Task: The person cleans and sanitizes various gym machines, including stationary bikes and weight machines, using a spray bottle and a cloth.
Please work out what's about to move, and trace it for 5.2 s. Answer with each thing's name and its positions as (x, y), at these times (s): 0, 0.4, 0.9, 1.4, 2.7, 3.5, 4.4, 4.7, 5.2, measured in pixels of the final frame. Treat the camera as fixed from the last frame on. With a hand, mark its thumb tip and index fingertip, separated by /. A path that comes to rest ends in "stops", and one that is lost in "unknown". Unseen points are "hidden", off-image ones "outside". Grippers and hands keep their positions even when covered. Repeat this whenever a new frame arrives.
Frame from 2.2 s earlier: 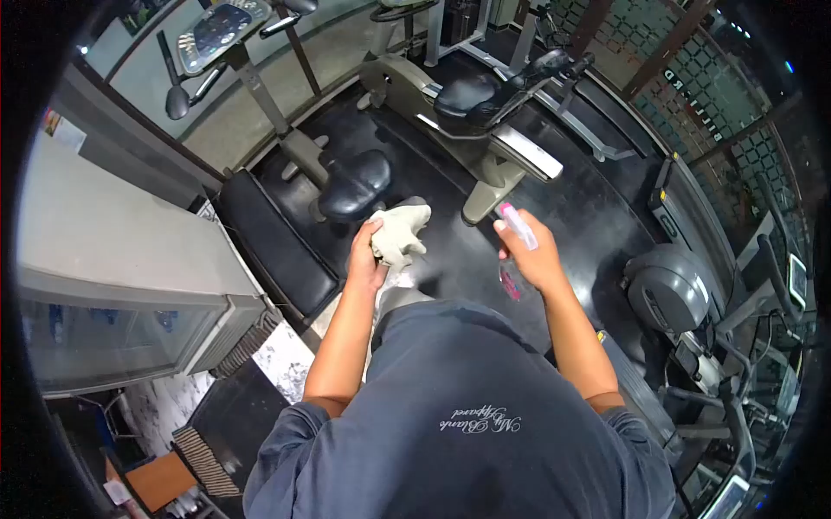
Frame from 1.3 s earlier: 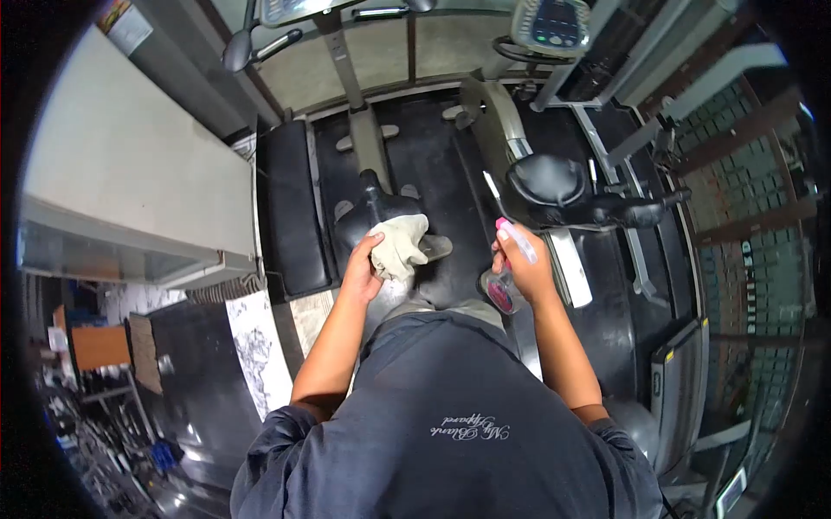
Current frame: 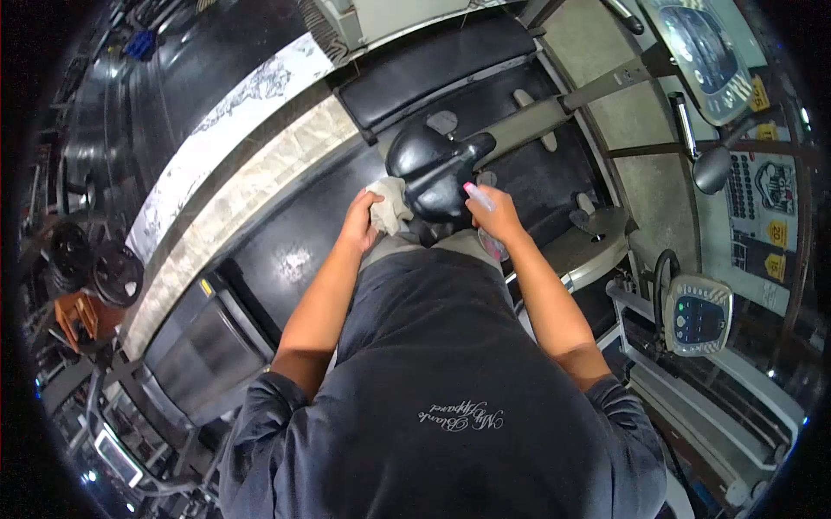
off-white cleaning cloth: (390, 205) (395, 208) (409, 211) (406, 213) (427, 179) (433, 177) (420, 194) (467, 184) (449, 179)
clear spray bottle with pink nozzle: (484, 218) (478, 205) (482, 199) (481, 198) (504, 201) (510, 200) (507, 198) (502, 200) (510, 199)
left hand: (380, 195)/(385, 184) (390, 197)/(390, 188) (410, 202)/(403, 195) (413, 208)/(401, 199) (431, 201)/(441, 187) (442, 195)/(445, 177) (421, 218)/(431, 201) (470, 213)/(480, 202) (463, 203)/(466, 188)
right hand: (468, 201)/(473, 206) (459, 193)/(464, 197) (463, 191)/(468, 195) (462, 189)/(467, 192) (495, 203)/(503, 202) (500, 202)/(509, 200) (499, 201)/(507, 197) (495, 204)/(503, 199) (502, 203)/(511, 199)

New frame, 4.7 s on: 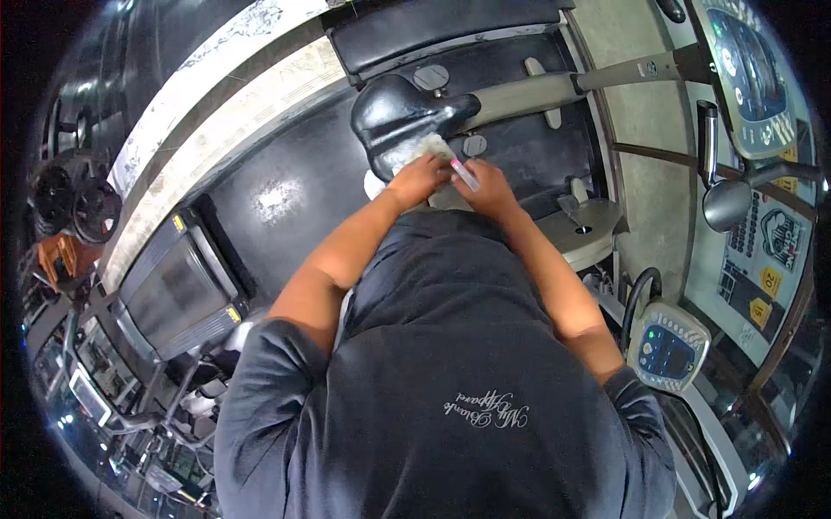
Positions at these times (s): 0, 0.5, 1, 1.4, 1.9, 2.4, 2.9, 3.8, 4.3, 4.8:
off-white cleaning cloth: (432, 149) (413, 141) (408, 136) (374, 123) (365, 98) (375, 95) (392, 98) (446, 99) (444, 90) (394, 127)
clear spray bottle with pink nozzle: (465, 175) (474, 177) (472, 171) (461, 164) (461, 161) (471, 168) (474, 172) (491, 181) (507, 178) (489, 163)
left hand: (430, 183)/(444, 172) (425, 170)/(431, 154) (410, 166)/(420, 148) (353, 121)/(354, 104) (364, 107)/(368, 95) (382, 110)/(389, 101) (392, 114)/(402, 105) (449, 110)/(455, 102) (442, 104)/(452, 93) (389, 135)/(398, 121)
right hand: (455, 179)/(466, 174) (464, 180)/(475, 175) (460, 172)/(472, 169) (449, 166)/(462, 163) (448, 164)/(460, 162) (458, 170)/(469, 166) (461, 174)/(471, 171) (479, 180)/(488, 179) (496, 175)/(504, 179) (478, 162)/(487, 165)

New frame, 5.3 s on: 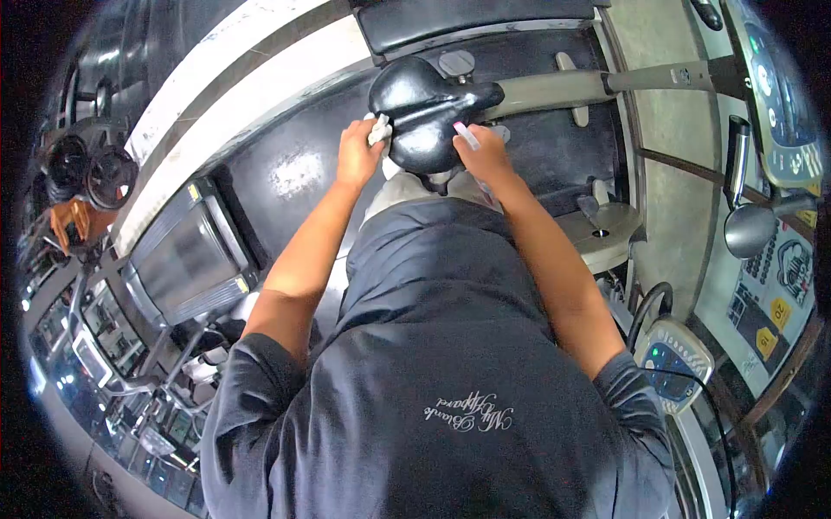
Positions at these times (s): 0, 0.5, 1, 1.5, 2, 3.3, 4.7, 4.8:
off-white cleaning cloth: (379, 130) (431, 110) (430, 130) (423, 115) (454, 91) (486, 96) (506, 67) (496, 78)
clear spray bottle with pink nozzle: (473, 148) (500, 164) (502, 161) (514, 171) (522, 184) (539, 179) (529, 117) (528, 118)
left hand: (381, 142)/(378, 123) (440, 130)/(453, 121) (441, 152)/(451, 143) (427, 131)/(436, 117) (454, 102)/(462, 95) (482, 120)/(494, 114) (498, 71)/(502, 61) (493, 73)/(499, 66)
right hand: (456, 138)/(467, 142) (486, 163)/(497, 165) (489, 161)/(500, 163) (502, 169)/(513, 171) (511, 181)/(520, 181) (529, 174)/(534, 174) (530, 97)/(528, 103) (529, 98)/(528, 105)

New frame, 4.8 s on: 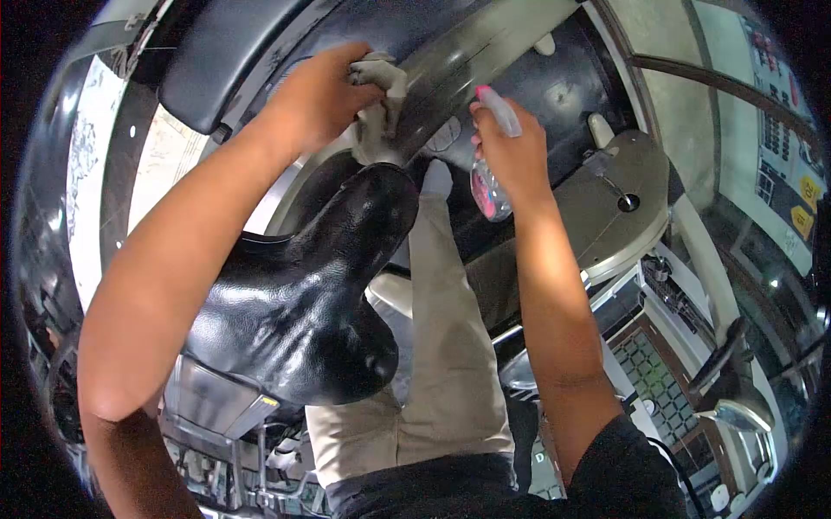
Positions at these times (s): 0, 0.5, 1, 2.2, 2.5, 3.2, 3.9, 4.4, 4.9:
off-white cleaning cloth: (378, 100) (439, 85) (448, 74) (520, 67) (504, 66) (540, 58) (537, 71) (493, 82) (531, 61)
clear spray bottle with pink nozzle: (493, 156) (502, 163) (497, 188) (501, 187) (496, 196) (509, 209) (505, 216) (493, 221) (477, 228)
left hand: (362, 95)/(370, 66) (393, 120)/(433, 103) (428, 108)/(456, 92) (497, 72)/(513, 64) (481, 69)/(503, 64) (529, 47)/(543, 41) (521, 65)/(539, 70) (481, 105)/(480, 103) (518, 76)/(519, 72)
right hand: (476, 107)/(478, 118) (489, 121)/(492, 129) (485, 161)/(488, 167) (488, 177)/(493, 179) (485, 185)/(491, 187) (501, 200)/(506, 197) (499, 209)/(502, 206) (487, 215)/(490, 212) (472, 225)/(476, 216)

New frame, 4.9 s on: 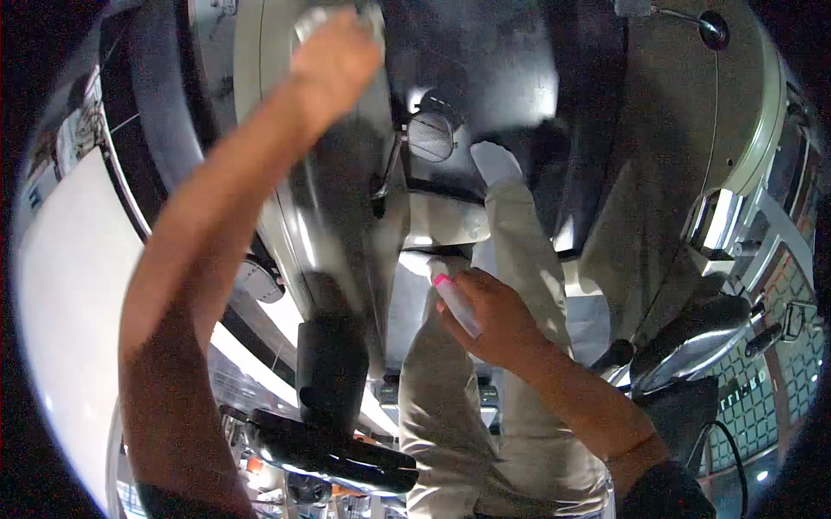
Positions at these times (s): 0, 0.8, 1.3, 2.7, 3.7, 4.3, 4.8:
off-white cleaning cloth: (340, 23) (331, 122) hidden hidden (221, 135) (273, 153) (307, 86)
clear spray bottle with pink nozzle: (457, 306) (451, 309) (430, 310) (425, 314) (446, 303) (445, 300) (452, 299)
left hand: (353, 55)/(355, 45) (334, 147)/(348, 123) (243, 65)/(234, 58) (232, 48)/(247, 46) (227, 147)/(231, 145) (278, 207)/(291, 169) outside
right hand: (442, 311)/(452, 286) (438, 311)/(447, 290) (413, 313)/(421, 295) (410, 319)/(417, 304) (428, 302)/(438, 293) (426, 297)/(436, 286) (434, 298)/(443, 288)

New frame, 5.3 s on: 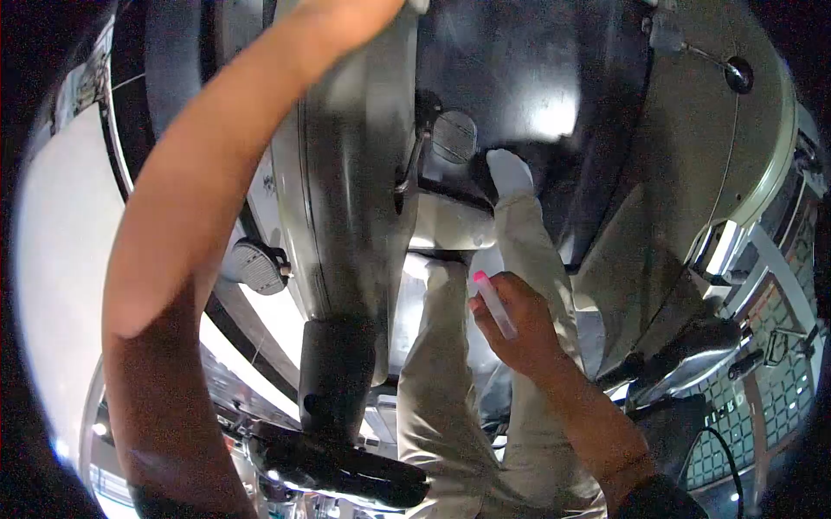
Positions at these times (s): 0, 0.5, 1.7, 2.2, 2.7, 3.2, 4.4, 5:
off-white cleaning cloth: (418, 5) (356, 199) (212, 497) outside hidden hidden outside outside
clear spray bottle with pink nozzle: (495, 306) (475, 325) outside hidden hidden hidden outside outside
left hand: outside (369, 262)/(370, 253) (214, 502)/(211, 490) outside unknown
right hand: (475, 303)/(485, 292) (456, 323)/(465, 310) outside unknown

